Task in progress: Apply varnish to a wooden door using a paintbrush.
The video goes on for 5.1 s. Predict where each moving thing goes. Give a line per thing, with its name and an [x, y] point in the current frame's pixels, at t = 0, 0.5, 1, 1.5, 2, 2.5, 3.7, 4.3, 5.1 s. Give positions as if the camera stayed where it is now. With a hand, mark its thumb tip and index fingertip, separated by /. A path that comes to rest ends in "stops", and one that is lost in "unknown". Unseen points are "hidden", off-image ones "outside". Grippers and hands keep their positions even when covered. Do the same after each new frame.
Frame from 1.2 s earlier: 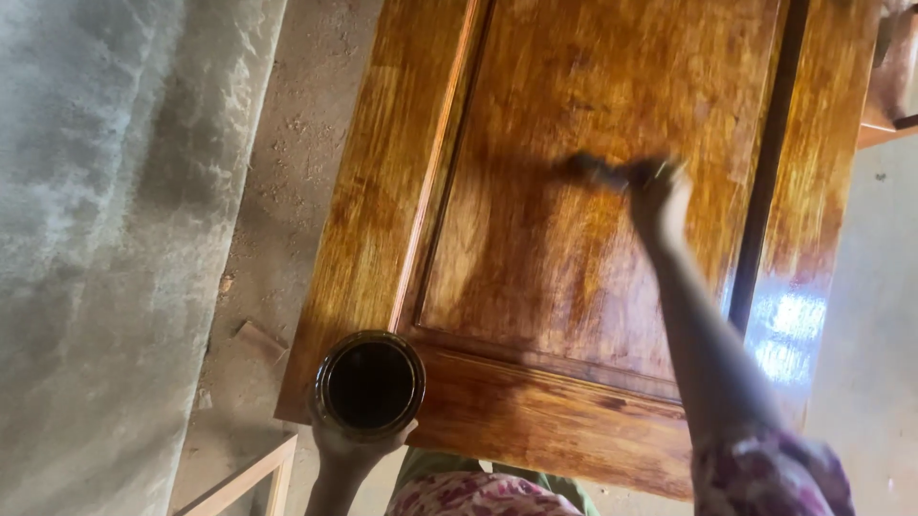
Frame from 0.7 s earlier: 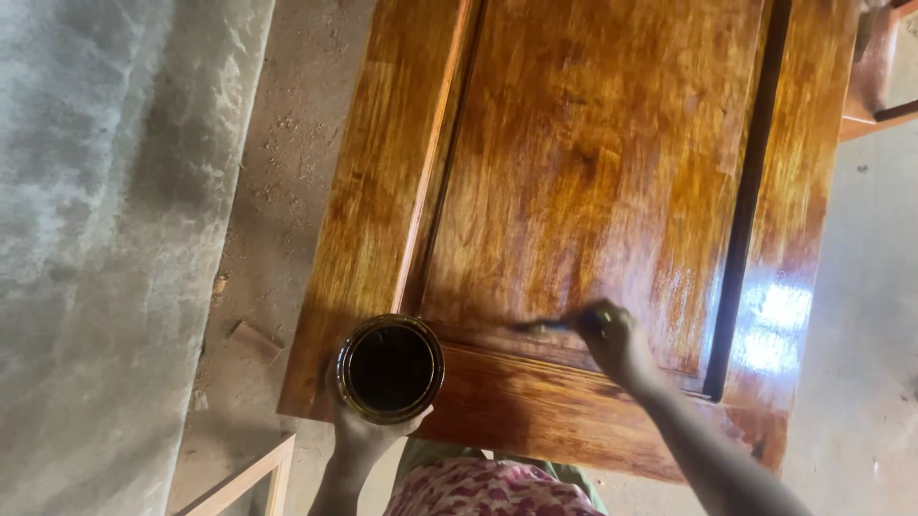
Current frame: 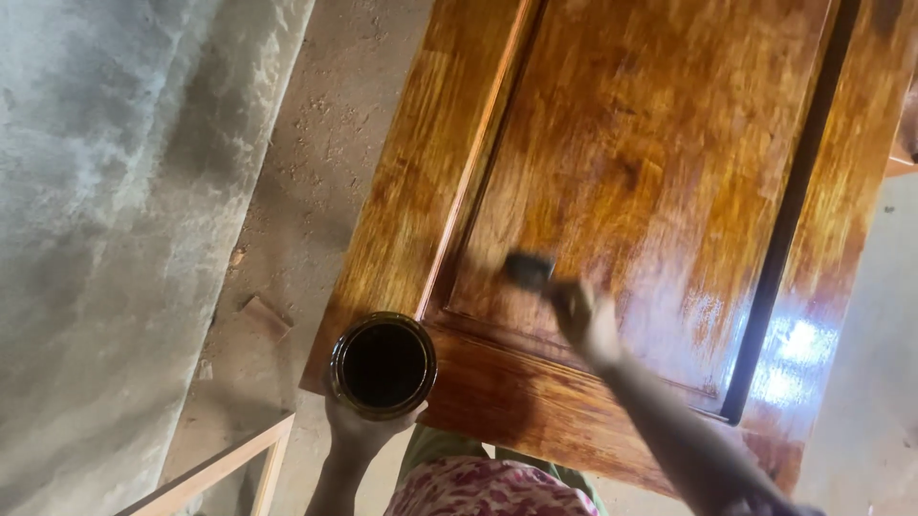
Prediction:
paintbrush: [546, 282] [529, 222] [504, 255] [526, 209] [490, 339] [518, 215] [475, 366] [497, 379] [691, 405]
open yellow varnish can: [383, 365] [373, 371] [357, 370] [364, 360] [357, 369] [364, 375] [377, 378] [371, 386] [413, 366]
left hand: [422, 403]/[352, 349] [412, 398]/[337, 350] [401, 397]/[314, 354] [406, 390]/[324, 345] [401, 401]/[311, 355] [406, 405]/[320, 362] [418, 423]/[344, 367] [412, 426]/[335, 375] [442, 416]/[412, 347]
right hand: [555, 287]/[556, 278] [540, 201]/[530, 213] [515, 263]/[507, 272] [527, 215]/[516, 218] [498, 349]/[491, 333] [524, 215]/[517, 220] [482, 393]/[479, 375] [491, 392]/[489, 378] [680, 424]/[687, 411]

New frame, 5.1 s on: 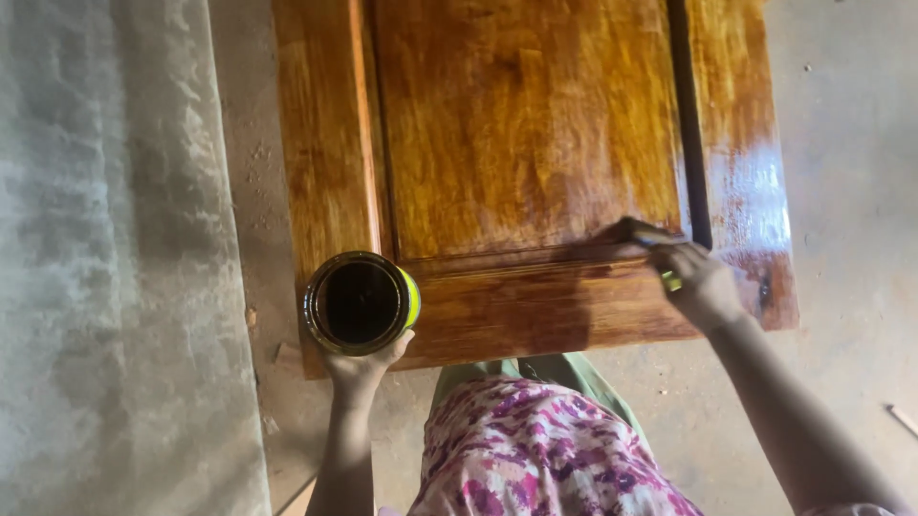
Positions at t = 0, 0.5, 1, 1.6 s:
paintbrush: [654, 245] [811, 241] [788, 300] [801, 305]
open yellow varnish can: [361, 302] [411, 302] [443, 327] [518, 393]
left hand: [404, 335]/[355, 288] [455, 339]/[408, 280] [481, 367]/[439, 311] [553, 424]/[505, 375]
right hand: [653, 267]/[652, 251] [814, 249]/[833, 246] [797, 294]/[796, 291] [810, 313]/[813, 309]

